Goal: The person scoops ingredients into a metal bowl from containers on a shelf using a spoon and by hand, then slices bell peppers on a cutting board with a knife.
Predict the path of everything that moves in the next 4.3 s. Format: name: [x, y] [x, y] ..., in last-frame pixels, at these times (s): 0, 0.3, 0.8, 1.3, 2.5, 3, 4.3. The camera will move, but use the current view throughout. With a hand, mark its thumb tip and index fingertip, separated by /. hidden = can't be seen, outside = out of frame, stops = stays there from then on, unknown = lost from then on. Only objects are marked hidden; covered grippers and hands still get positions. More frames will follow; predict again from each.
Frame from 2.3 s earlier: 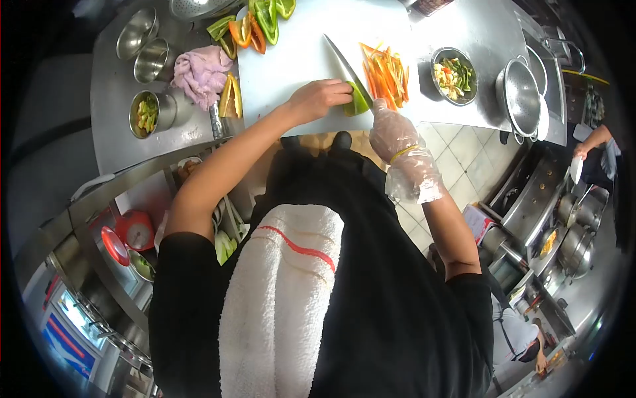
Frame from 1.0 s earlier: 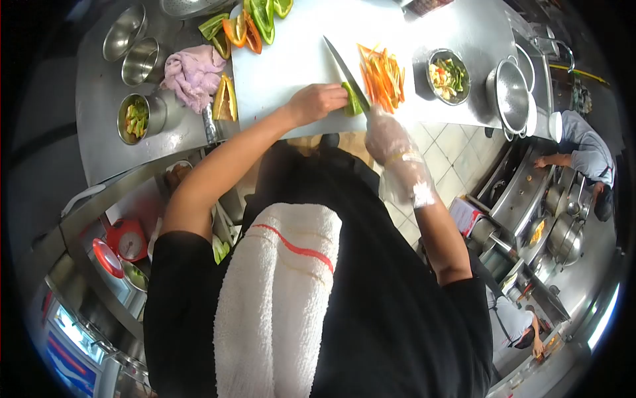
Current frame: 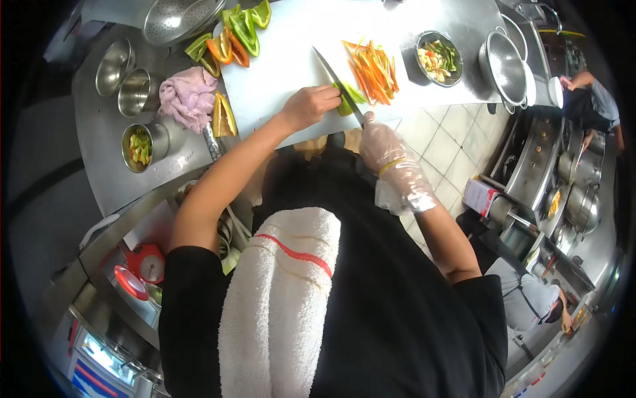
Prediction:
kitchen knife: [341, 88] [341, 89] [331, 77] [337, 89] [344, 89] [345, 82] [338, 90]
green bell pepper piece: [347, 100] [347, 102] [345, 98] [346, 94] [353, 79] stops
green bell pepper piece: [260, 14] [260, 14] [260, 14] [260, 14] [271, 8] [304, 73] [335, 105]
left hand: [327, 102]/[335, 99] [325, 102]/[338, 99] [326, 106]/[336, 102] [326, 102]/[335, 99] [265, 20]/[263, 15] [288, 84]/[298, 77] [313, 106]/[328, 104]
right hand: [369, 129]/[369, 119] [363, 133]/[367, 126] [354, 126]/[355, 114] [357, 129]/[358, 125] [362, 125]/[363, 118] [367, 120]/[365, 106] [370, 127]/[369, 116]

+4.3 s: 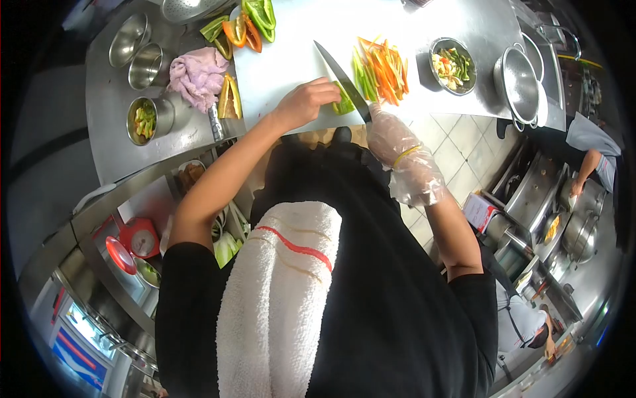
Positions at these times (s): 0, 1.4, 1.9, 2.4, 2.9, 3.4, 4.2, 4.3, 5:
kitchen knife: [347, 85] [341, 82] [330, 72] [334, 84] [334, 93] [329, 91] [320, 79] stops
left hand: [320, 97]/[336, 97] [316, 96]/[328, 95] [314, 98]/[326, 99] [315, 94]/[324, 97] [311, 100]/[321, 100] [313, 99]/[323, 99] [309, 104]/[320, 103] [309, 103]/[320, 100] [312, 100]/[321, 97]
right hand: [375, 125]/[376, 114] [363, 126]/[365, 115] [351, 124]/[355, 115] [354, 125]/[359, 119] [359, 147]/[361, 144] [355, 138]/[356, 132] [343, 132]/[344, 127] [345, 134]/[346, 129] [339, 133]/[343, 123]

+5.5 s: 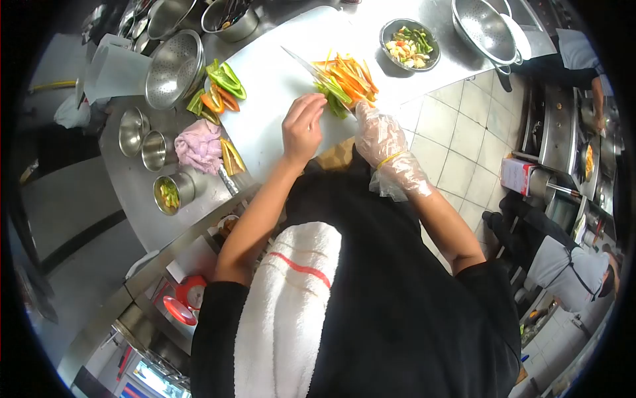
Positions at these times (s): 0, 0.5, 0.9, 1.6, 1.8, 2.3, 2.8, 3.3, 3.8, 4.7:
kitchen knife: [320, 80] [320, 94] [314, 107] [326, 100] [316, 96] [309, 111] [308, 112] [312, 113] [299, 106] [294, 109]
green bell pepper piece: [229, 80] [229, 80] [232, 65] [247, 62] [304, 124] [319, 122] [320, 121] [320, 122] [317, 122] [311, 121]
left hand: [322, 105]/[326, 97] [288, 71]/[284, 64] [226, 77]/[224, 77] [240, 77]/[241, 70] [285, 126]/[296, 120] [296, 125]/[309, 118] [298, 124]/[309, 119] [295, 126]/[309, 118] [292, 123]/[306, 115] [291, 129]/[301, 123]
right hand: [363, 117]/[363, 112] [361, 118]/[359, 114] [352, 136]/[353, 133] [355, 131]/[358, 128] [354, 124]/[355, 118] [350, 138]/[348, 128] [353, 141]/[349, 126] [350, 134]/[349, 127] [339, 127]/[337, 120] [331, 141]/[328, 130]

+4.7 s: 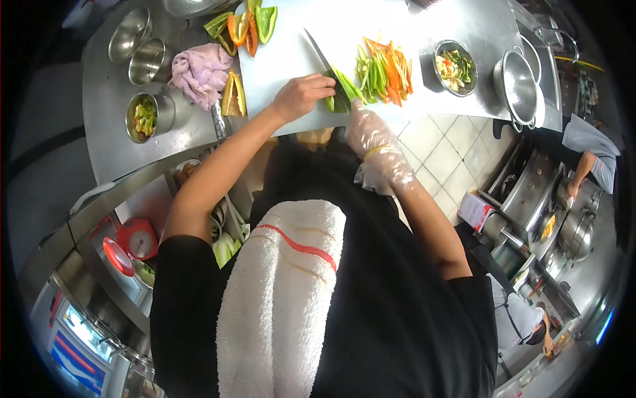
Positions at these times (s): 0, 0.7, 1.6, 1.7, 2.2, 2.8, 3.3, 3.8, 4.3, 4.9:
kitchen knife: [331, 73] [335, 91] [328, 75] [334, 89] [324, 70] [325, 69] [338, 69] [364, 55] [342, 90] [357, 69]
green bell pepper piece: [341, 92] [340, 92] [339, 92] [339, 91] [341, 88] [342, 87] [361, 80] [375, 80] [365, 81] hidden
green bell pepper piece: [265, 23] [265, 23] [265, 23] [265, 23] [265, 23] [265, 23] [265, 23] [265, 23] [269, 15] [327, 93]
left hand: [318, 91]/[331, 90] [313, 91]/[325, 89] [314, 89]/[324, 86] [314, 90]/[323, 86] [314, 91]/[319, 90] [312, 92]/[320, 91] [323, 87]/[331, 86] [379, 98]/[383, 84] [282, 22]/[267, 17] [307, 93]/[326, 88]
right hand: [355, 120]/[355, 108] [356, 136]/[359, 125] [346, 120]/[348, 112] [348, 129]/[350, 123] [340, 117]/[344, 111] [338, 120]/[341, 116] [353, 108]/[358, 102] [397, 111]/[397, 103] [378, 129]/[376, 123] [382, 112]/[383, 103]

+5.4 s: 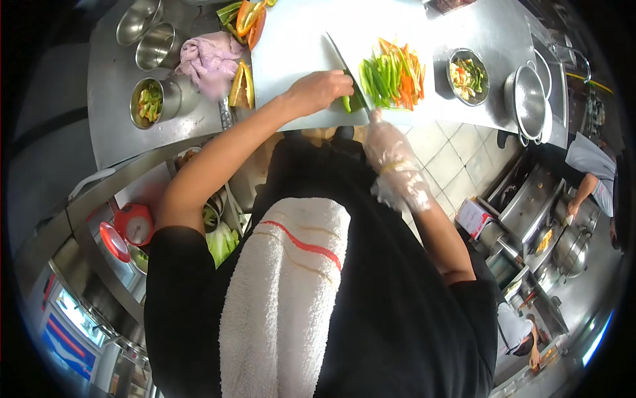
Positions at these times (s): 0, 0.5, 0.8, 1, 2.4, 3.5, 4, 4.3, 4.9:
kitchen knife: [351, 76] [347, 67] [348, 72] [342, 64] [354, 89] [342, 74] [346, 91] [340, 71] [336, 73]
right hand: [376, 129]/[378, 117] [372, 120]/[373, 105] [368, 123]/[372, 113] [364, 114]/[368, 106] [373, 137]/[377, 124] [358, 119]/[364, 113] [360, 140]/[362, 127] [354, 120]/[357, 112] [347, 124]/[351, 120]

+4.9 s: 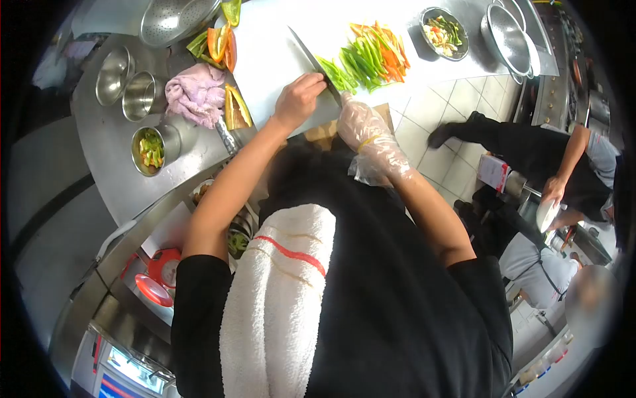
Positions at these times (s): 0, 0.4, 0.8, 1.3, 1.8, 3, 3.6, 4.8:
kitchen knife: [319, 69] [356, 51] [343, 45] [348, 75] [327, 63] [317, 68] [313, 65] [323, 61]
green bell pepper piece: [337, 77] [363, 66] [371, 51] [362, 60] hidden hidden hidden hidden
orange bell pepper piece: [231, 51] [231, 51] [231, 51] [230, 38] [326, 85] [328, 87] [326, 86] [335, 83]
left hand: [316, 85]/[324, 81] [347, 68]/[355, 63] [380, 78]/[379, 63] [236, 44]/[224, 39] [305, 89]/[321, 83] [310, 87]/[322, 83] [307, 88]/[319, 83] [316, 84]/[326, 80]
right hand: [345, 114]/[348, 109] [387, 93]/[386, 85] [398, 88]/[396, 85] [382, 107]/[384, 105] [370, 92]/[371, 87] [363, 107]/[358, 89] [350, 98]/[351, 90] [360, 100]/[359, 92]

